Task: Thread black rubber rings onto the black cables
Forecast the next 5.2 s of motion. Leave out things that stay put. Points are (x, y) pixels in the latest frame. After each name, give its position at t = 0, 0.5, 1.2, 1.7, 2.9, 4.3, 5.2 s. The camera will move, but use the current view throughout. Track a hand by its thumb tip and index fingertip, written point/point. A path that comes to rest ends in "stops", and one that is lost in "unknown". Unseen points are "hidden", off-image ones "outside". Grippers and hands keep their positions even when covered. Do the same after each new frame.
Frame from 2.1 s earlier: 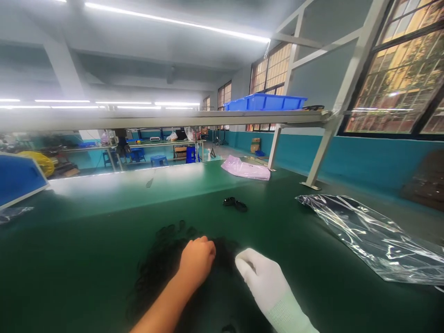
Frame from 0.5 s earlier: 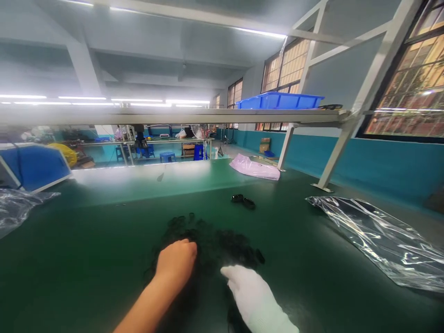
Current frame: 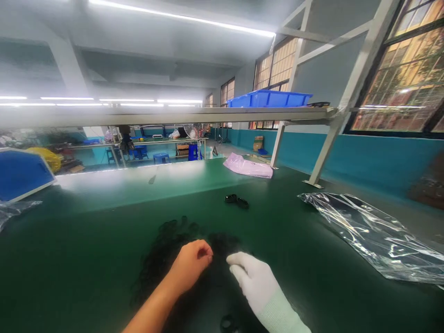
black rubber ring: hidden hidden hidden hidden hidden (224, 264) (205, 270)
left hand: (209, 258)/(212, 261) (183, 260)/(180, 264) (184, 264)/(191, 264) (198, 257)/(201, 262) (202, 264)/(204, 269) (206, 255)/(203, 259) (197, 267)/(193, 272)
right hand: (233, 265)/(225, 262) (217, 269)/(218, 277) (229, 263)/(220, 260) (238, 249)/(232, 247) (218, 277)/(218, 285) (223, 255)/(222, 254) (207, 266)/(207, 276)

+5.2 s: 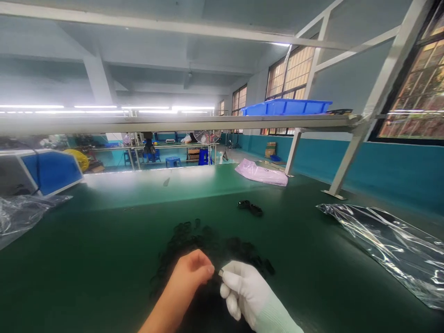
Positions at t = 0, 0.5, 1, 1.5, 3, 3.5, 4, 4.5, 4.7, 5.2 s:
black rubber ring: (222, 272) (224, 279) (228, 269) (250, 277) (216, 281) (216, 300) (244, 279) hidden hidden hidden
left hand: (215, 269)/(210, 273) (216, 272)/(222, 271) (219, 266)/(222, 274) (181, 264)/(182, 273) (208, 280)/(214, 288) (204, 286)/(211, 299) (185, 268)/(184, 277) (181, 269)/(186, 273) (222, 323)/(231, 321) (220, 308)/(218, 309)
right hand: (224, 269)/(224, 279) (221, 270)/(219, 275) (230, 262)/(225, 267) (252, 277)/(247, 281) (216, 279)/(214, 289) (218, 286)/(213, 303) (243, 269)/(243, 283) (240, 254)/(239, 263) (246, 254)/(248, 268) (230, 304)/(228, 306)

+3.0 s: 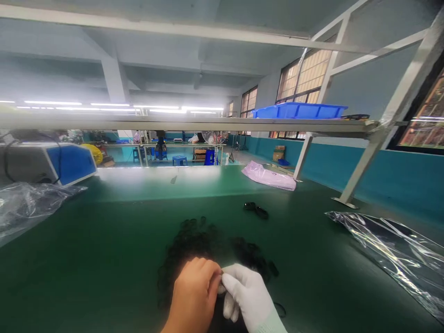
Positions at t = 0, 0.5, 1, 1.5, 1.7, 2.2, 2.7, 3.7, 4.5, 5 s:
black rubber ring: (221, 276) (221, 292) (249, 276) hidden hidden hidden hidden hidden hidden hidden
left hand: (214, 273)/(219, 282) (210, 279)/(216, 292) (192, 260)/(191, 268) (187, 262)/(192, 266) (226, 315)/(234, 315) (224, 301)/(223, 302) (197, 273)/(198, 278) (236, 247)/(240, 249) (230, 257)/(236, 260) (233, 252)/(237, 253)
right hand: (222, 273)/(219, 283) (223, 280)/(218, 295) (248, 266)/(248, 279) (245, 252)/(244, 261) (252, 253)/(252, 266) (234, 298)/(232, 300) (251, 271)/(249, 282) (273, 255)/(263, 252) (254, 253)/(251, 256) (262, 252)/(258, 255)

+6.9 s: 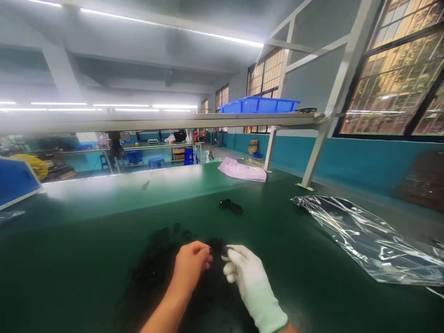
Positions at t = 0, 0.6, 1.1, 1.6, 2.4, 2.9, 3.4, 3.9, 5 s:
black rubber ring: (210, 250) (219, 261) (223, 257) hidden hidden hidden hidden hidden hidden
black rubber ring: hidden hidden hidden hidden hidden hidden (225, 258) (218, 266) (213, 268)
left hand: (206, 249)/(211, 253) (212, 259)/(215, 261) (207, 259)/(215, 261) (204, 264)/(202, 270) (211, 256)/(211, 261) (213, 261)/(212, 265) (198, 257)/(197, 262) (213, 262)/(213, 266) (188, 249)/(194, 252)
right hand: (229, 247)/(228, 248) (228, 250)/(226, 250) (227, 251)/(224, 254) (226, 257)/(224, 248) (238, 253)/(240, 262) (233, 261)/(236, 274) (225, 257)/(225, 267) (217, 263)/(214, 271) (212, 277)/(216, 271)

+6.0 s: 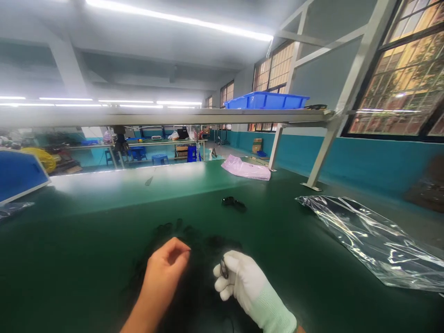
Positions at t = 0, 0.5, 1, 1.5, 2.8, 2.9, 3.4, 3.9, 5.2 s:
black rubber ring: (224, 269) (216, 270) (212, 276) hidden hidden hidden hidden hidden hidden
left hand: (189, 254)/(190, 258) (209, 270)/(211, 274) (192, 260)/(187, 263) (204, 265)/(211, 267) (203, 229)/(200, 226) (202, 229)/(199, 225) (200, 230)/(199, 229) (216, 231)/(212, 230) (213, 233)/(212, 235)
right hand: (225, 254)/(225, 266) (217, 263)/(217, 269) (213, 272)/(215, 269) (216, 262)/(215, 266) (237, 241)/(233, 247) (236, 242)/(232, 247) (234, 243)/(230, 249) (235, 243)/(230, 247) (221, 211)/(224, 215)

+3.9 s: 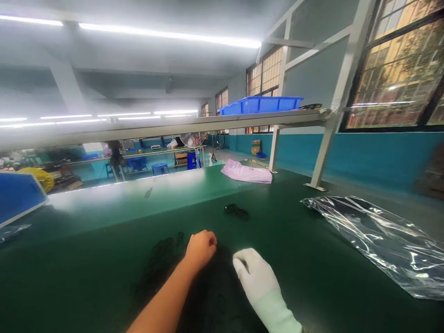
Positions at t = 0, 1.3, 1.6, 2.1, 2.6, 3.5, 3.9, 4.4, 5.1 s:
black rubber ring: hidden hidden (201, 246) (201, 263) (204, 272) (193, 294) (196, 288) (192, 292) (190, 295)
left hand: (219, 244)/(215, 243) (216, 247)/(215, 248) (202, 250)/(199, 252) (199, 265)/(196, 268) (169, 263)/(168, 264) (190, 290)/(190, 296) (187, 288)/(188, 293) (184, 296)/(190, 302) (186, 300)/(188, 305)
right hand: (239, 258)/(235, 263) (223, 221)/(226, 226) (208, 234)/(209, 243) (201, 264)/(206, 264) (201, 270)/(208, 274) (195, 287)/(197, 293) (200, 287)/(200, 293) (199, 292)/(199, 301) (186, 297)/(195, 307)

